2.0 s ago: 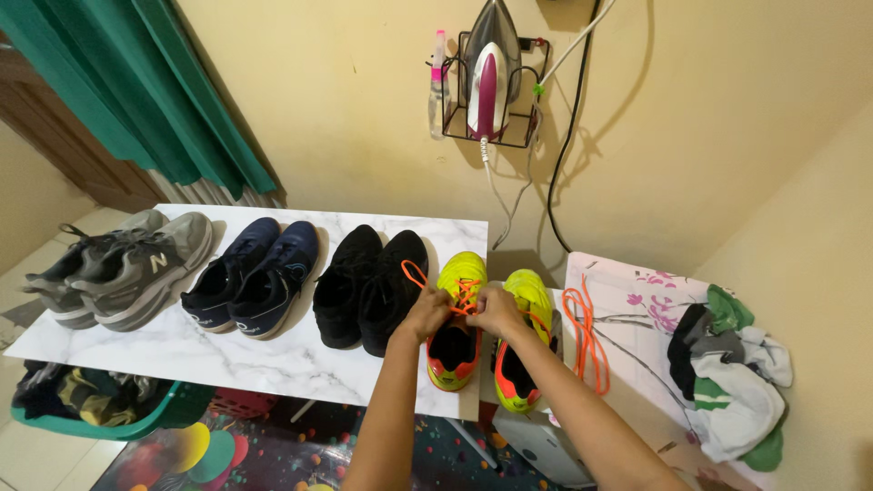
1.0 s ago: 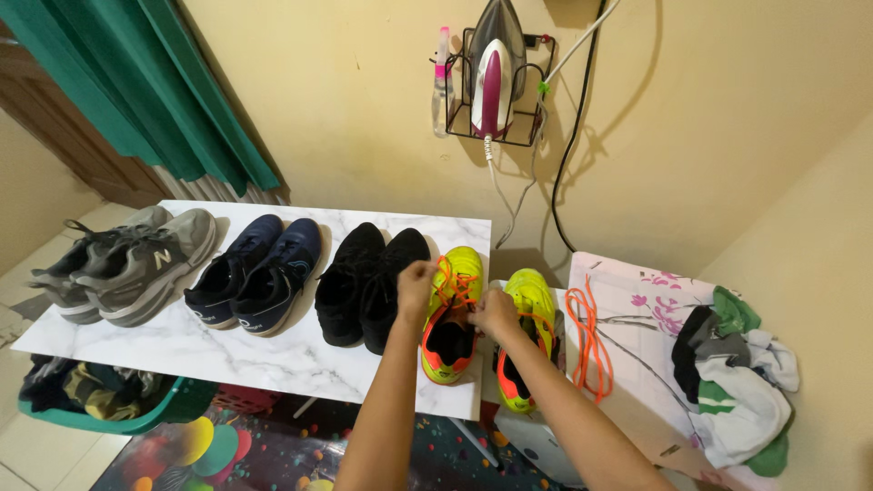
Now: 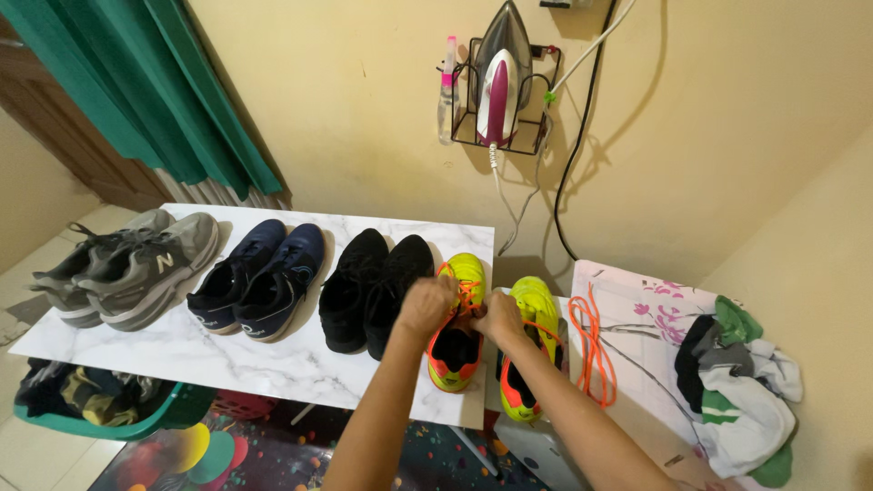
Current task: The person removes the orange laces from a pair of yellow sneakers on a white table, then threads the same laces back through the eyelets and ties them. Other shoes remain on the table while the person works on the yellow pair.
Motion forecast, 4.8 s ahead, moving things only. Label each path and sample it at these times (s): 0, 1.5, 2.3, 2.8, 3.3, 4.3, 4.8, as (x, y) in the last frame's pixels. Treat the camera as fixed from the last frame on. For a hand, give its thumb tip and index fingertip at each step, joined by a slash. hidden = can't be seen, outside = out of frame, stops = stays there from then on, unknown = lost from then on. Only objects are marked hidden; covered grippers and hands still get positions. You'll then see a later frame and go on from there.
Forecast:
left hand: (443, 291)/(445, 287) (456, 313)/(454, 310) (433, 278)/(433, 256) (447, 319)/(440, 312) (445, 315)/(448, 315) (445, 314)/(449, 310) (453, 313)/(451, 310)
right hand: (472, 323)/(484, 317) (460, 319)/(478, 313) (465, 320)/(464, 296) (482, 286)/(477, 291) (474, 278)/(475, 283) (522, 263)/(524, 265) (471, 307)/(465, 303)

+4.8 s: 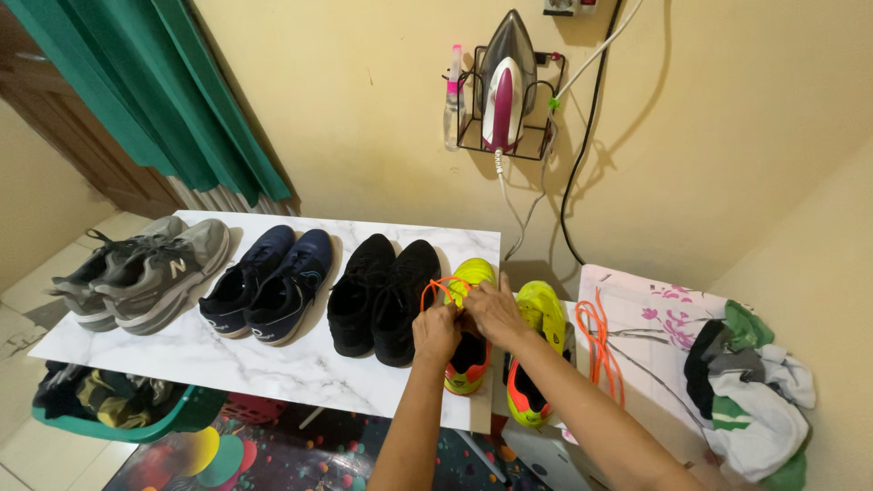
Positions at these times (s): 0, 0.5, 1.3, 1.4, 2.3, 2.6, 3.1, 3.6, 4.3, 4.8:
orange shoelace: (454, 291) (473, 298) (465, 296) (463, 294) (475, 293) (478, 291) (482, 301) stops
left hand: (458, 316)/(456, 313) (451, 319)/(452, 316) (457, 319)/(456, 317) (460, 321)/(455, 315) (460, 320)/(455, 316) (456, 315)/(455, 310) (455, 318)/(455, 313) (475, 304)/(474, 297) (471, 307)/(476, 304) (471, 303)/(467, 297)
right hand: (476, 310)/(470, 306) (521, 280)/(519, 266) (487, 306)/(488, 301) (482, 317)/(481, 302) (472, 324)/(472, 318) (474, 321)/(474, 317) (529, 284)/(523, 278) (492, 323)/(494, 297) (486, 336)/(494, 309) (490, 313)/(490, 306)

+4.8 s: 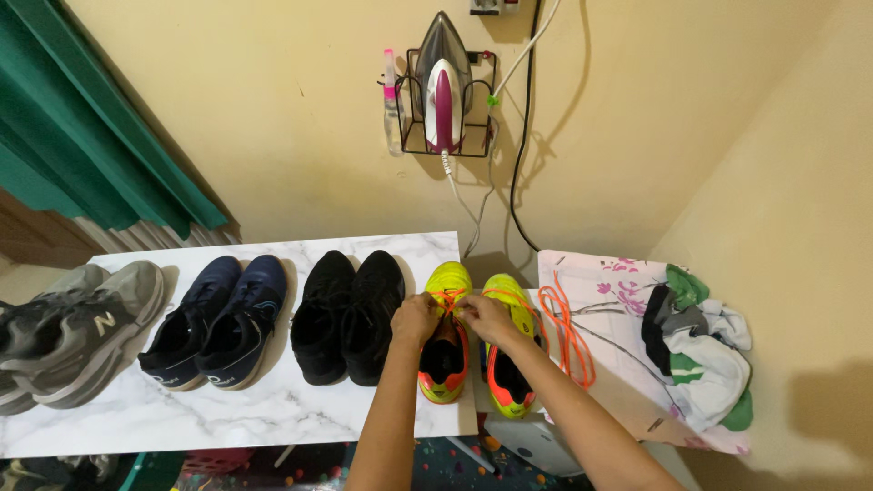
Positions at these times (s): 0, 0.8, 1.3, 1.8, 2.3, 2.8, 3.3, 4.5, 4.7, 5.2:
orange shoelace: (449, 300) (445, 298) (452, 305) (449, 302) (449, 299) (449, 301) (461, 305) (462, 306) (466, 300) (468, 298)
left hand: (440, 308)/(435, 302) (439, 326)/(434, 313) (446, 331)/(439, 315) (446, 326)/(436, 314) (450, 323)/(437, 313) (447, 321)/(438, 312) (447, 319)/(436, 311) (437, 323)/(433, 316) (436, 319)/(432, 315) (429, 320)/(430, 317)
right hand: (460, 314)/(458, 306) (450, 319)/(441, 313) (460, 306)/(461, 301) (465, 319)/(459, 315) (462, 321)/(454, 313) (460, 313)/(455, 308) (487, 290)/(488, 278) (467, 305)/(472, 293) (453, 326)/(450, 318) (487, 275)/(490, 273)

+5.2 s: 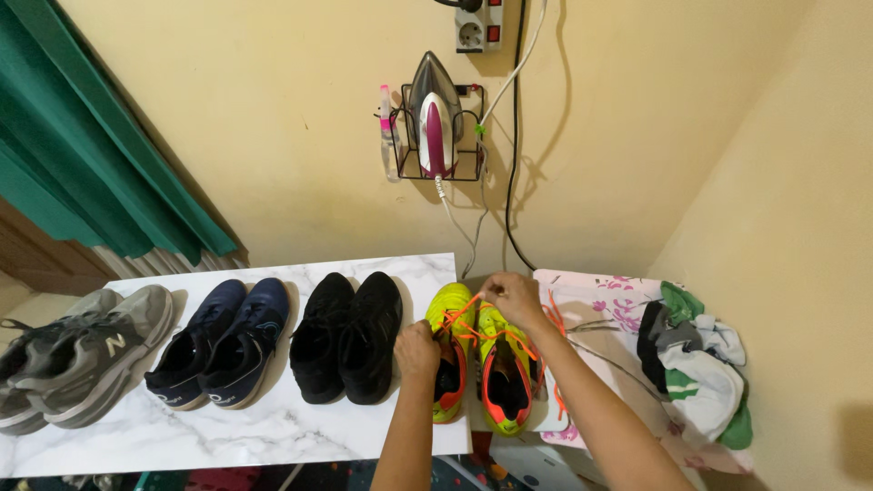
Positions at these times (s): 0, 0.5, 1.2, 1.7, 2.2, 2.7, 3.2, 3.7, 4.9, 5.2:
orange shoelace: (462, 316) (461, 317) (458, 317) (455, 317) (458, 317) (448, 321) (454, 316) (440, 313) (400, 307) (429, 311)
left hand: (426, 338)/(427, 336) (429, 334)/(427, 334) (432, 336)/(427, 332) (442, 330)/(444, 328) (451, 332)/(454, 322) (430, 317)/(428, 316) (448, 326)/(446, 323) (410, 295)/(410, 297) (447, 320)/(447, 302) (449, 329)/(447, 327)
right hand: (481, 294)/(484, 292) (449, 343)/(445, 340) (486, 287)/(488, 285) (459, 346)/(463, 336) (464, 347)/(467, 338) (463, 345)/(471, 340) (463, 339)/(465, 331) (463, 343)/(471, 337) (465, 337)/(466, 329) (464, 337)/(468, 331)

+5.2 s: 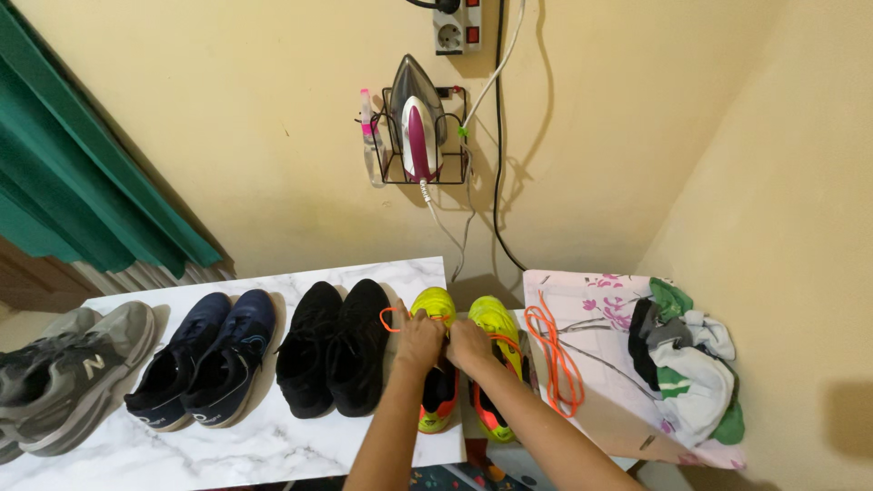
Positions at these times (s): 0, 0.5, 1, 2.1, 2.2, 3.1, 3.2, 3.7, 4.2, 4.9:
yellow sneaker: (434, 360) (432, 358) (431, 361) (430, 363) (431, 362) (437, 364) (437, 364) (422, 352) (433, 326) (428, 307)
orange shoelace: (416, 319) (404, 328) (423, 326) (394, 327) (395, 327) (406, 325) (405, 325) (427, 315) (417, 299) (433, 289)
left hand: (437, 336)/(435, 334) (357, 270)/(357, 270) (432, 355)/(416, 341) (409, 339)/(410, 338) (412, 340)/(411, 340) (418, 344)/(416, 340) (419, 345)/(416, 339) (401, 330)/(397, 322) (418, 321)/(418, 318) (411, 304)/(410, 299)
right hand: (453, 343)/(457, 337) (455, 348)/(465, 345) (454, 322)/(461, 320) (434, 329)/(436, 325) (434, 335)/(437, 331) (443, 333)/(450, 322) (442, 339)/(448, 326) (455, 309)/(455, 310) (432, 307)/(432, 304) (437, 303)/(437, 290)

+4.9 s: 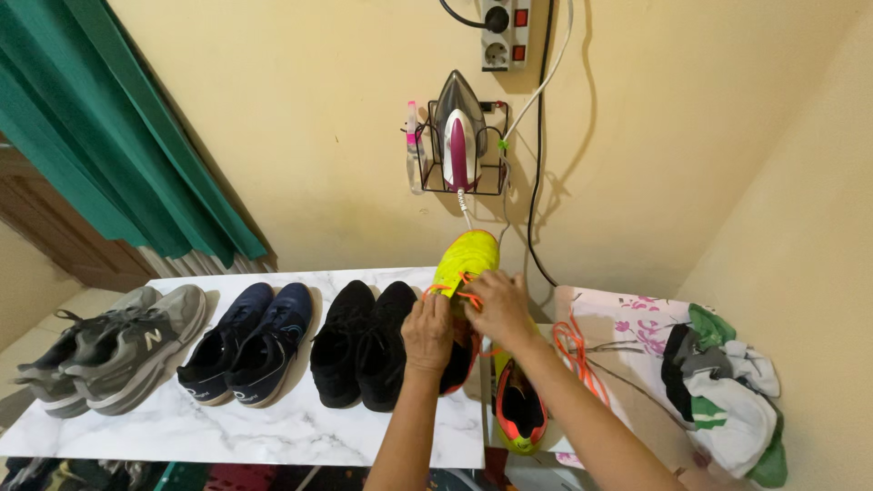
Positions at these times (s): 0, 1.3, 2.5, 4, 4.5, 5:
yellow sneaker: (460, 311) (455, 318) (449, 326) (448, 321) (446, 324) (435, 323)
orange shoelace: (465, 295) (459, 298) (463, 311) (461, 298) (479, 332) (488, 302)
left hand: (443, 307)/(442, 301) (437, 307)/(432, 312) (435, 319)/(431, 324) (432, 316)/(429, 320) (429, 316)/(425, 322) (418, 311)/(414, 319)
right hand: (468, 308)/(469, 295) (465, 322)/(469, 316) (470, 300)/(468, 289) (474, 295)/(463, 265) (473, 294)/(460, 282) (567, 281)/(576, 264)

